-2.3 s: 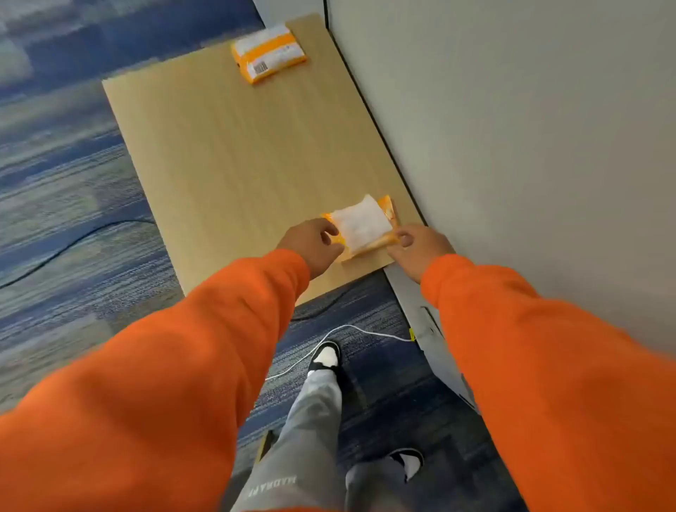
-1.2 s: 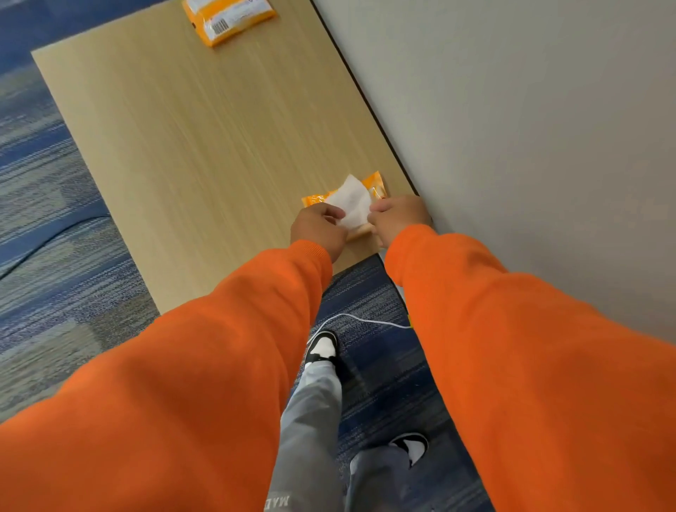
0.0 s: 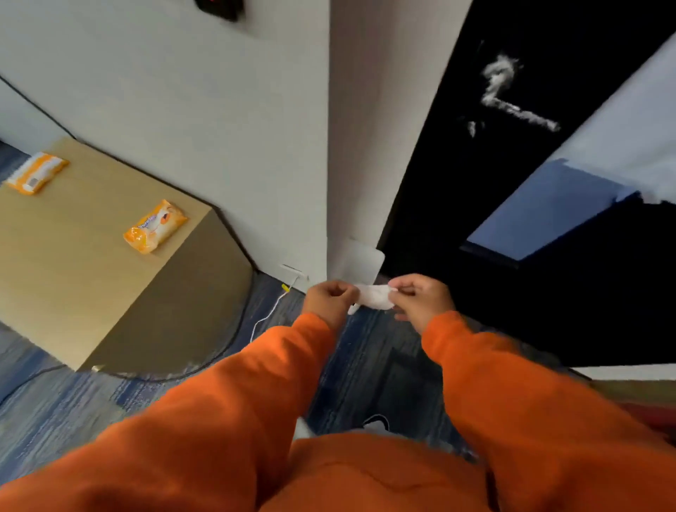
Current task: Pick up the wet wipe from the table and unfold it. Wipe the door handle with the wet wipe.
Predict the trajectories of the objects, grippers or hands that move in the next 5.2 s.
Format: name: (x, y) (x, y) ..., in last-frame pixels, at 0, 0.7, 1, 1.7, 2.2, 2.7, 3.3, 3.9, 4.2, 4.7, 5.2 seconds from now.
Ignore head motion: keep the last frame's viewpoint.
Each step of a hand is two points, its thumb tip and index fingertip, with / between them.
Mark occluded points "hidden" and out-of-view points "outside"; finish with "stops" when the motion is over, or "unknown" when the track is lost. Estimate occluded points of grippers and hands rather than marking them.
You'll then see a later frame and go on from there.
white wet wipe: (374, 297) (471, 316) (475, 274) (481, 184) (539, 165) (561, 202) (486, 171) (518, 176) (529, 168) (595, 156) (554, 142)
left hand: (353, 296)/(357, 298) (462, 293)/(458, 281) (457, 255)/(458, 245) (477, 157)/(476, 163) (518, 171)/(526, 162) (557, 188)/(551, 183) (482, 156)/(493, 153) (493, 145)/(501, 144) (507, 147)/(518, 139) (480, 132)/(483, 129) (500, 120)/(502, 116)
right hand: (391, 297)/(388, 287) (494, 300)/(495, 282) (499, 257)/(501, 233) (510, 189)/(515, 178) (526, 191)/(545, 180) (564, 177)/(555, 175) (509, 168)/(501, 169) (552, 171)/(544, 175) (535, 192)/(539, 198) (616, 145)/(622, 143) (571, 127)/(560, 118)

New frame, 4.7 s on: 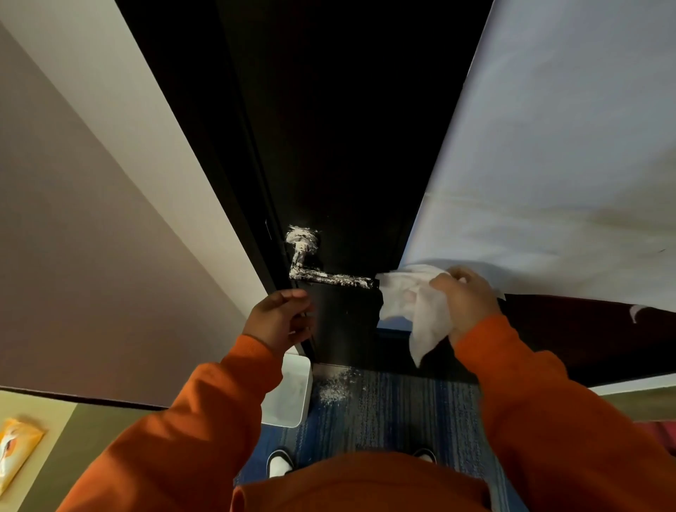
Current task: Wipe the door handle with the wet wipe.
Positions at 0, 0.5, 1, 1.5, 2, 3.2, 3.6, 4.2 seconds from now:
white wet wipe: (417, 304) (370, 306) (367, 310) (368, 309) (371, 301) (354, 300) (351, 298) (348, 290)
left hand: (305, 301)/(308, 294) (314, 292)/(316, 286) (314, 284)/(318, 286) stops
right hand: (435, 280)/(437, 282) (384, 281)/(372, 274) (377, 285)/(374, 273) (377, 274)/(370, 272) (372, 288)/(372, 274) (347, 273)/(344, 269) (344, 267)/(340, 267) (349, 283)/(344, 272)

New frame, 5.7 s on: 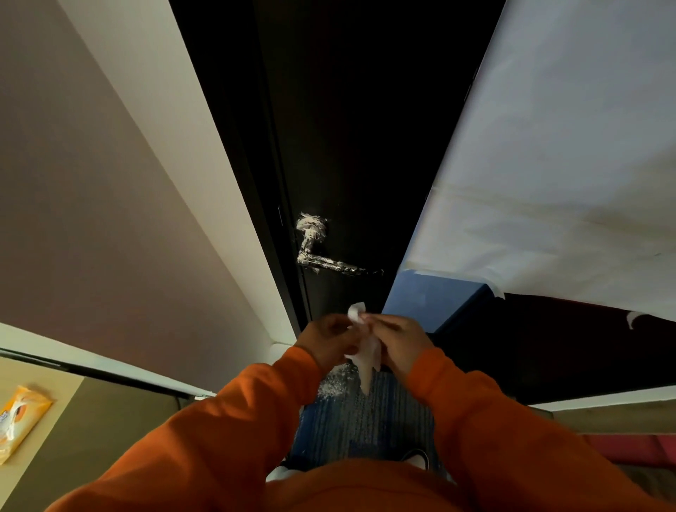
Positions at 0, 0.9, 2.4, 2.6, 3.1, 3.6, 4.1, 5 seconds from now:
white wet wipe: (363, 346) (380, 315) (365, 294) (363, 293) (370, 307) (341, 320) (320, 321) (311, 290)
left hand: (362, 327)/(361, 326) (368, 313)/(370, 313) (353, 309)/(354, 306) (350, 307)/(351, 306) (337, 318)/(340, 311) (336, 320)/(339, 300) (318, 309)/(309, 318) (296, 267)/(299, 264)
right hand: (367, 320)/(356, 316) (409, 292)/(399, 293) (373, 282)/(367, 275) (376, 294)/(373, 273) (402, 286)/(394, 290) (343, 300)/(339, 294) (341, 299)/(330, 297) (384, 281)/(369, 264)

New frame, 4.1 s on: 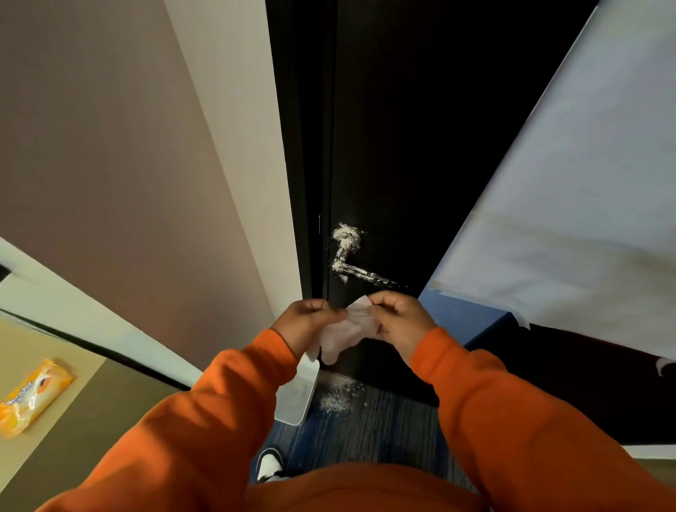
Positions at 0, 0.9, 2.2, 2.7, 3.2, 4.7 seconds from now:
white wet wipe: (349, 328) (341, 297) (342, 292) (344, 283) (339, 272) (368, 310)
left hand: (349, 316)/(338, 324) (329, 274)/(332, 272) (340, 264)/(338, 263) (340, 259)/(338, 260) (340, 259)/(337, 258) (374, 315)/(381, 306)
right hand: (369, 310)/(359, 307) (413, 297)/(400, 279) (415, 297)/(401, 278) (415, 297)/(402, 278) (417, 295)/(406, 279) (405, 321)/(397, 306)

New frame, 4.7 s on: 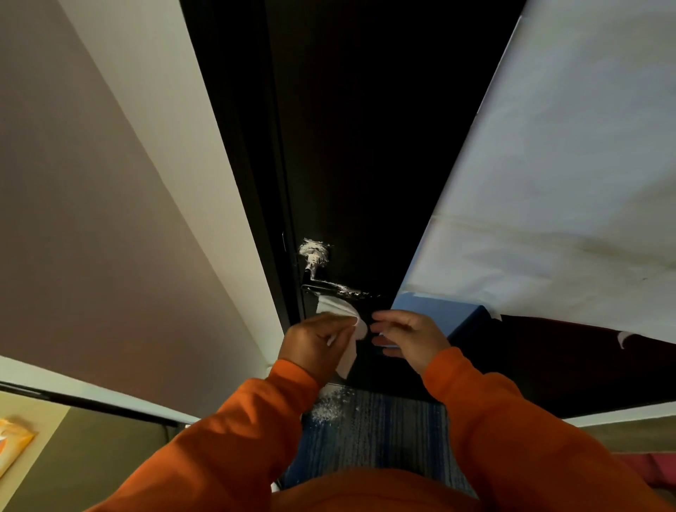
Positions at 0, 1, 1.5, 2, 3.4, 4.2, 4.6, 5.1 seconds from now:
white wet wipe: (342, 324) (363, 345) (384, 295) (364, 306) (327, 303) (361, 305) (372, 312) (312, 287)
left hand: (349, 328)/(356, 319) (358, 347)/(364, 330) (302, 291)/(309, 293) (291, 275)/(308, 293) (301, 276)/(309, 295) (296, 280)/(308, 295) (296, 285)/(313, 301) (291, 295)/(306, 312)
right hand: (381, 329)/(371, 315) (365, 336)/(363, 330) (389, 301)/(377, 287) (373, 310)/(366, 292) (317, 279)/(328, 298) (354, 297)/(352, 290) (358, 297)/(354, 292) (301, 288)/(319, 280)

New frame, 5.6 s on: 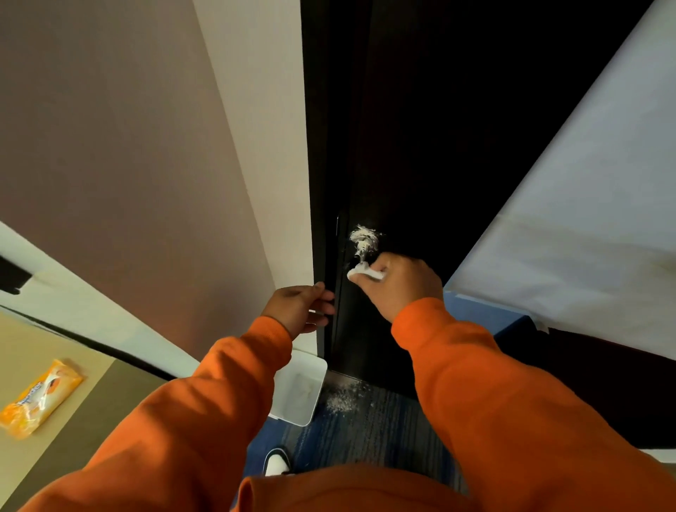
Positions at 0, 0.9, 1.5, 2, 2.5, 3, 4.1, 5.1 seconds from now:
white wet wipe: (365, 272) (377, 280) (413, 338) (334, 289) (358, 260) stops
left hand: (321, 281)/(333, 297) (344, 287)/(356, 295) (387, 327)/(392, 324) (324, 281)/(330, 284) (367, 270)/(365, 265) (362, 270)/(358, 274) (357, 245)/(363, 257) (358, 248)/(362, 257)
right hand: (351, 271)/(374, 276) (368, 274)/(370, 273) (420, 319)/(414, 328) (407, 311)/(396, 303) (441, 298)/(431, 287) (445, 287)/(435, 273) (434, 288)/(423, 274) (437, 293)/(427, 277)

